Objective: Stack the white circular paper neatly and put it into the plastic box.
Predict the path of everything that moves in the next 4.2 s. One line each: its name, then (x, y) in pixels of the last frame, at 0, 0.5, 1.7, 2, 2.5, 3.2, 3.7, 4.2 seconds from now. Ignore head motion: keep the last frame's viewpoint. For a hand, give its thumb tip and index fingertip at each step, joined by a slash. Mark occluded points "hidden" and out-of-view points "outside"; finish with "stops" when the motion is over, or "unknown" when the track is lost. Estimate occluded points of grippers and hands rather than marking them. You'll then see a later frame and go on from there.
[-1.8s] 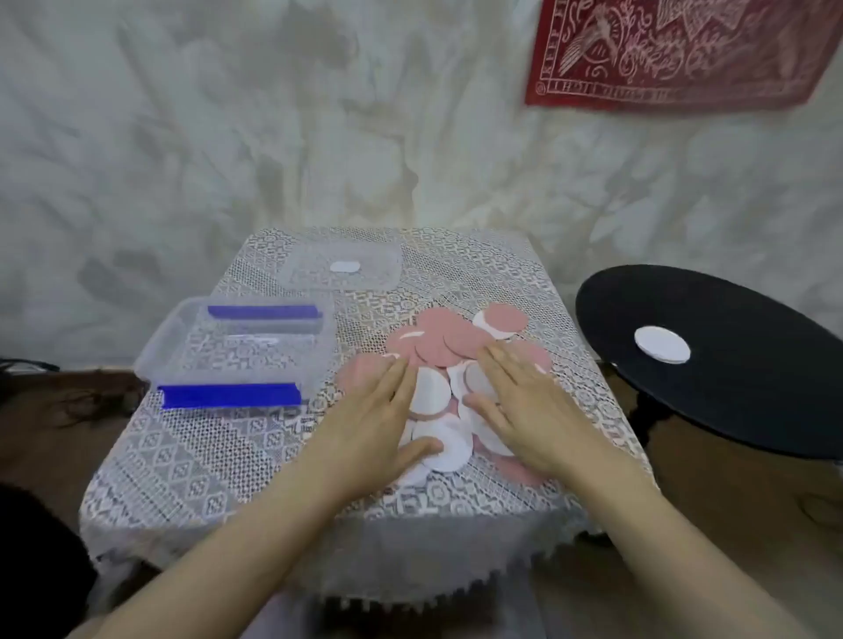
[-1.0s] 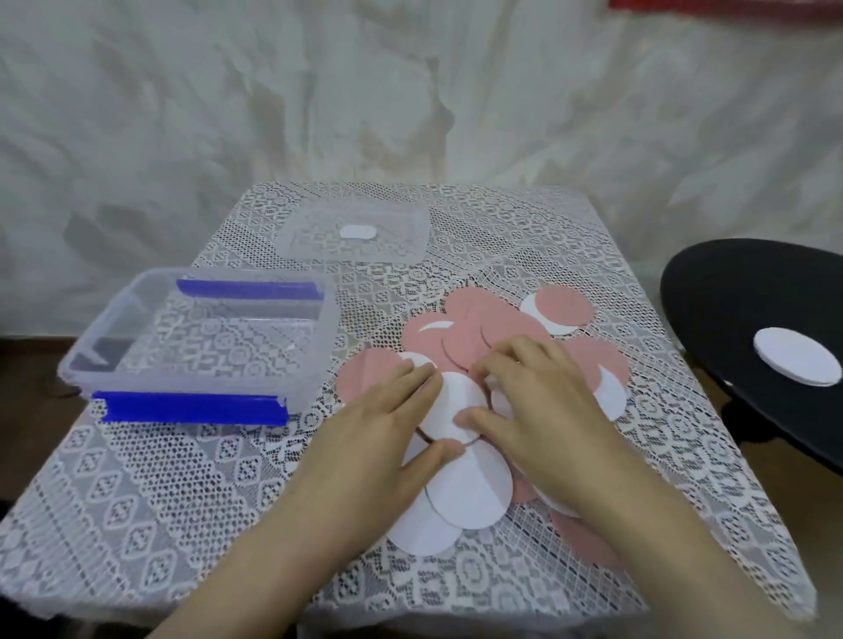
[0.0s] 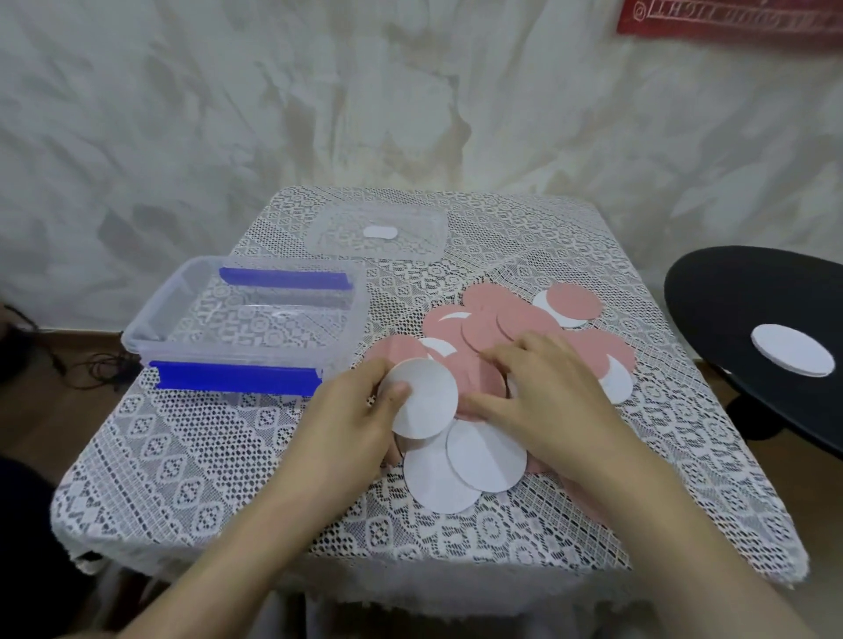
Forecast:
pink paper circle: (472, 382) (492, 363) (406, 410) (377, 409) hidden hidden hidden hidden
white paper circle: (486, 453) (486, 453) (487, 438) (441, 406) (355, 429) (359, 415) (363, 427) (224, 314)
left hand: (399, 382)/(403, 399) (400, 381)/(416, 386) (396, 394)/(419, 380) (356, 392)/(392, 373) (335, 428)/(346, 421) (344, 418)/(348, 413) (346, 424)/(346, 426) (194, 307)/(192, 284)
right hand: (449, 401)/(474, 357) (499, 348)/(514, 375) (484, 421)/(494, 417) (455, 394)/(456, 403) (359, 432)/(366, 426) (371, 413)/(380, 425) (380, 433)/(380, 432) (250, 307)/(240, 301)

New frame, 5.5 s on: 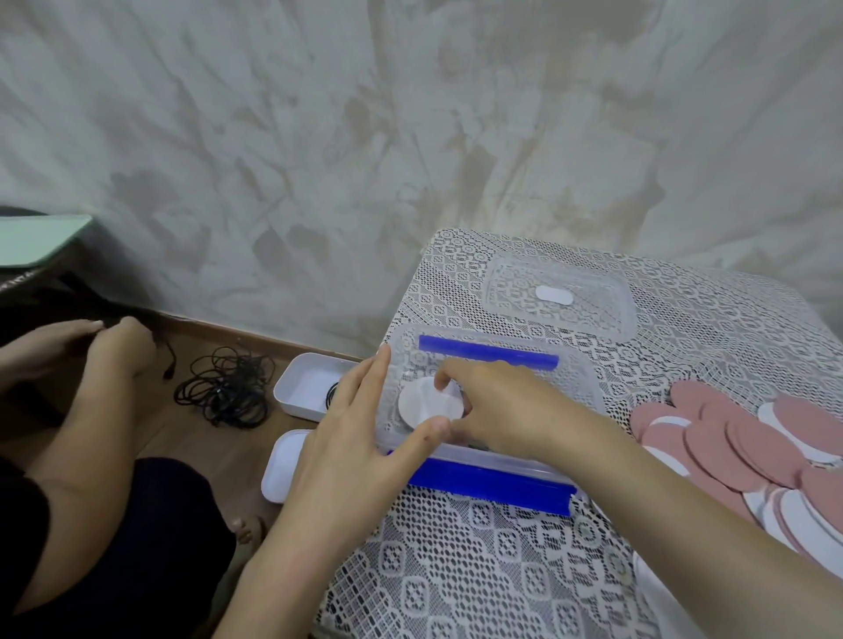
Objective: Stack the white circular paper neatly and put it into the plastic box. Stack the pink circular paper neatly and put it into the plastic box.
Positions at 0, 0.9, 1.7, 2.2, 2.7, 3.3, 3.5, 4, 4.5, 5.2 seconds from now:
pink paper circle: (711, 511) (711, 511) (711, 511) (711, 511) (731, 528) (631, 561) (627, 560) (635, 567) hidden hidden
white paper circle: outside outside outside outside outside outside (691, 632) (725, 560) (685, 590) (631, 572)
white paper circle: hidden hidden hidden hidden (740, 621) (740, 621) (740, 621) (740, 621) (734, 603) (727, 580)
left hand: (444, 417)/(392, 332) (430, 386)/(402, 344) (764, 558)/(712, 494) (763, 564)/(709, 488) (730, 584)/(721, 495) (641, 544)/(627, 566) (636, 541)/(624, 564) (649, 548)/(656, 569) (697, 582)/(706, 578) (635, 556)/(650, 550)
right hand: (440, 430)/(434, 384) (467, 387)/(468, 369) (805, 541)/(783, 496) (748, 529)/(739, 492) (765, 523)/(782, 536) outside/(687, 569) outside/(680, 541) (739, 558)/(768, 557) (715, 581)/(694, 564) (728, 565)/(761, 562)

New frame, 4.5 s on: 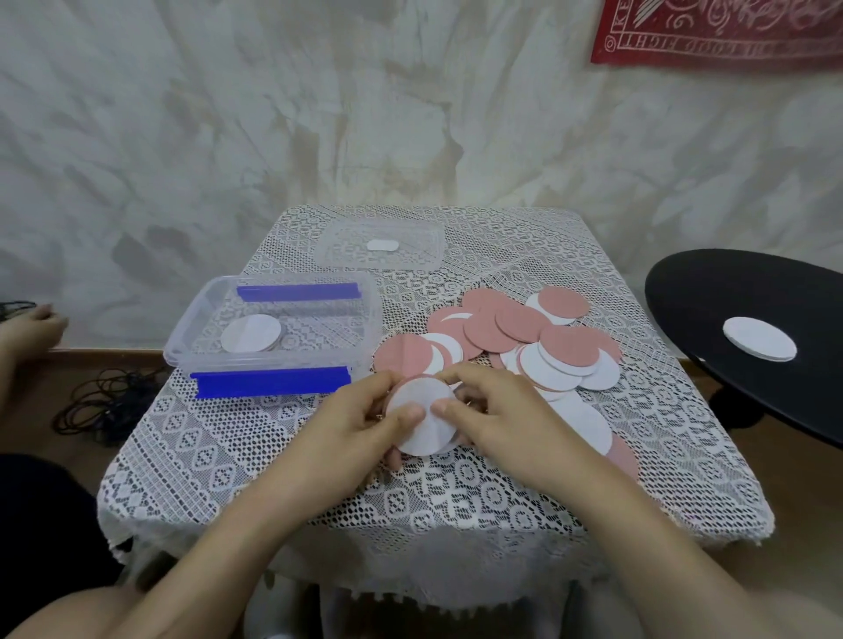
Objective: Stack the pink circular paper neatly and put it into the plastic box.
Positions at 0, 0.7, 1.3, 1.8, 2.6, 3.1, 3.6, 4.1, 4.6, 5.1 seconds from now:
white paper circle: (423, 416) (387, 415) hidden hidden hidden hidden hidden hidden hidden hidden
white paper circle: (447, 411) (450, 401) (387, 423) (355, 432) (255, 306) (252, 339) (243, 336) (244, 332) (251, 331) (251, 331)
left hand: (413, 400)/(426, 400) (383, 400)/(391, 392) (388, 417)/(393, 399) (344, 435)/(347, 435) (245, 300)/(253, 277) (197, 316)/(187, 281) (194, 321)/(187, 282) (194, 323)/(192, 286) (237, 320)/(223, 300) (410, 306)/(387, 301)
right hand: (437, 402)/(426, 395) (462, 396)/(479, 387) (396, 416)/(415, 421) (374, 426)/(377, 424) (286, 301)/(286, 295) (274, 329)/(275, 321) (254, 364)/(268, 336) (259, 352)/(266, 337) (275, 308)/(290, 292) (461, 294)/(469, 282)

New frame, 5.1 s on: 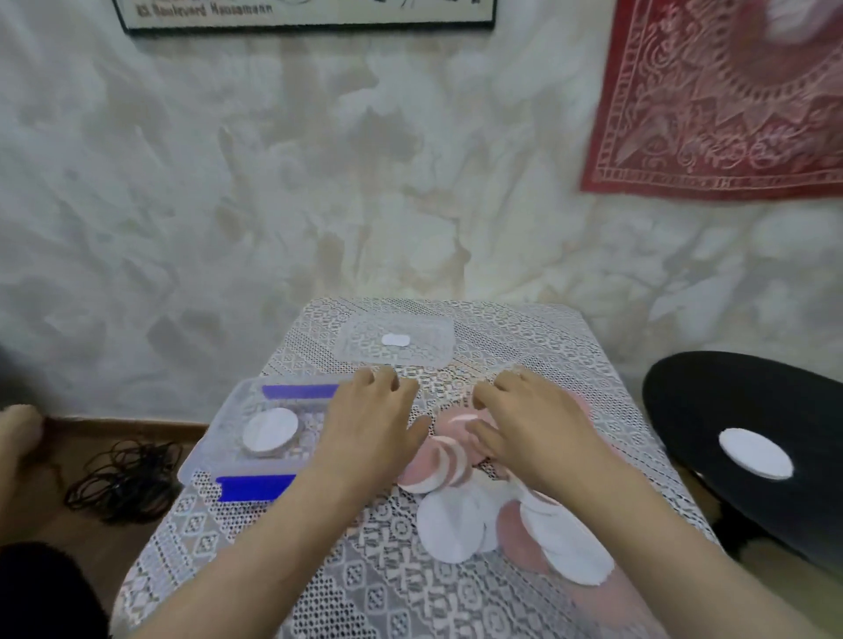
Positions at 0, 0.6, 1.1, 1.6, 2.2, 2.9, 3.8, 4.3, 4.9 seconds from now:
pink paper circle: hidden hidden (557, 458) (540, 448) (518, 457) (473, 491) (453, 486) (449, 487) hidden
pink paper circle: (523, 427) (523, 427) (523, 427) (523, 427) (523, 427) (523, 427) (509, 427) (474, 470) (425, 514)
left hand: (421, 418)/(400, 408) (481, 472)/(468, 453) (473, 477)/(466, 463) (461, 481)/(460, 461) (465, 481)/(471, 460) (476, 493)/(471, 467) (447, 471)/(454, 467) (429, 462)/(459, 455) (412, 501)/(435, 487)
right hand: (468, 412)/(475, 398) (545, 466)/(534, 451) (531, 463)/(527, 444) (509, 432)/(528, 413) (504, 461)/(512, 431) (488, 470)/(483, 484) (513, 416)/(526, 430) (485, 454)/(491, 467) (441, 449)/(447, 441)

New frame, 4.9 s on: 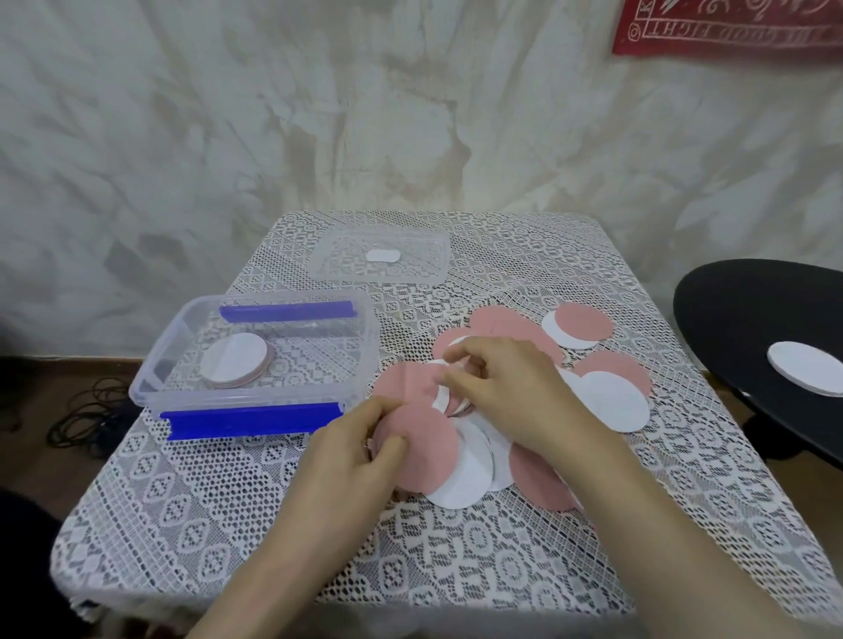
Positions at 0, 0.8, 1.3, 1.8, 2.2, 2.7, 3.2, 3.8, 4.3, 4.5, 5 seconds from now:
pink paper circle: (416, 447) (401, 438) hidden hidden hidden hidden hidden hidden hidden hidden hidden
pink paper circle: (407, 386) (457, 378) (372, 460) (353, 459) (340, 458) (220, 386) (216, 352) (224, 360) (227, 353) stops
left hand: (399, 433)/(427, 416) (380, 425)/(406, 420) (371, 455)/(378, 423) (350, 464)/(362, 453) (342, 459)/(340, 458) (221, 387)/(229, 359) (180, 364)/(149, 310) (177, 367)/(143, 311) (179, 368)/(144, 311) (181, 359)/(156, 310) (244, 338)/(229, 313)
right hand: (434, 372)/(442, 364) (476, 377)/(476, 376) (395, 456)/(406, 457) (379, 461)/(386, 467) (370, 460)/(373, 463) (267, 370)/(264, 370) (240, 333)/(239, 337) (241, 376)/(241, 348) (239, 372)/(237, 339) (235, 378)/(238, 343) (280, 329)/(294, 311)

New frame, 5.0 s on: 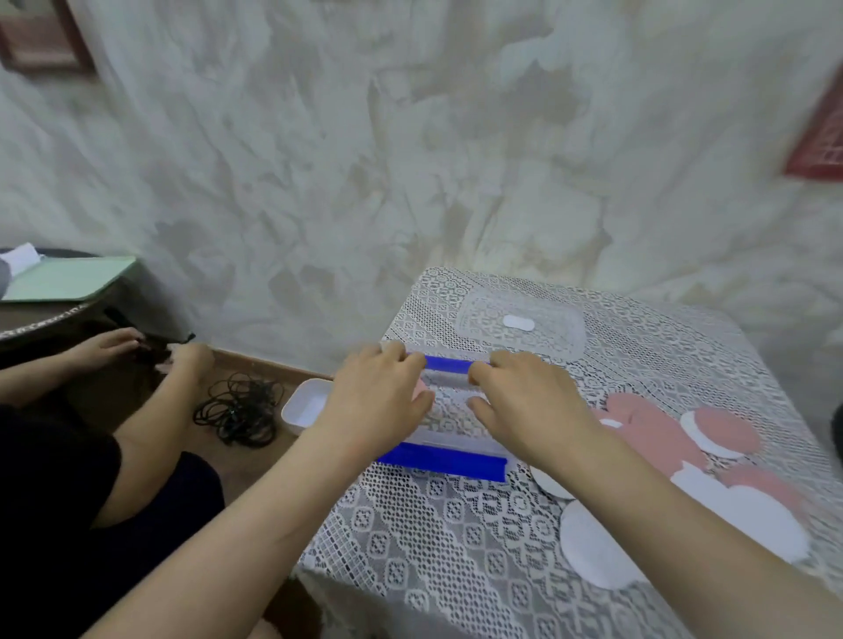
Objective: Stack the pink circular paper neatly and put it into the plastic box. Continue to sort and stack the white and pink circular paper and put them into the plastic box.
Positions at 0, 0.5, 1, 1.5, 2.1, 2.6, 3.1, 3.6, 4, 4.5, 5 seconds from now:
white paper circle: hidden hidden (717, 498) (721, 495) (652, 519) (627, 500) (627, 515) hidden hidden hidden hidden
white paper circle: (712, 535) (712, 535) (712, 535) (712, 535) (712, 526) (712, 518) (669, 525) (627, 513) (628, 515) (612, 510) hidden
pink paper circle: hidden hidden hidden hidden hidden (705, 540) (705, 532) (706, 525) (712, 524) (701, 496) (573, 525)
left hand: (432, 387)/(417, 362) (616, 448)/(588, 422) (655, 500)/(634, 473) (658, 510)/(638, 477) (658, 508)/(645, 515) (626, 480)/(637, 473) (621, 482)/(658, 489) (618, 493)/(638, 494) (614, 489)/(635, 499) (599, 484)/(616, 491) (570, 522)/(577, 499)
right hand: (467, 388)/(473, 372) (676, 462)/(670, 440) (707, 510)/(708, 471) (728, 478)/(742, 486) (692, 505)/(674, 497) (708, 513)/(731, 504) (672, 515)/(670, 520) (701, 537)/(709, 497) (704, 522)/(731, 503) (723, 491)/(722, 507) (596, 529)/(601, 530)

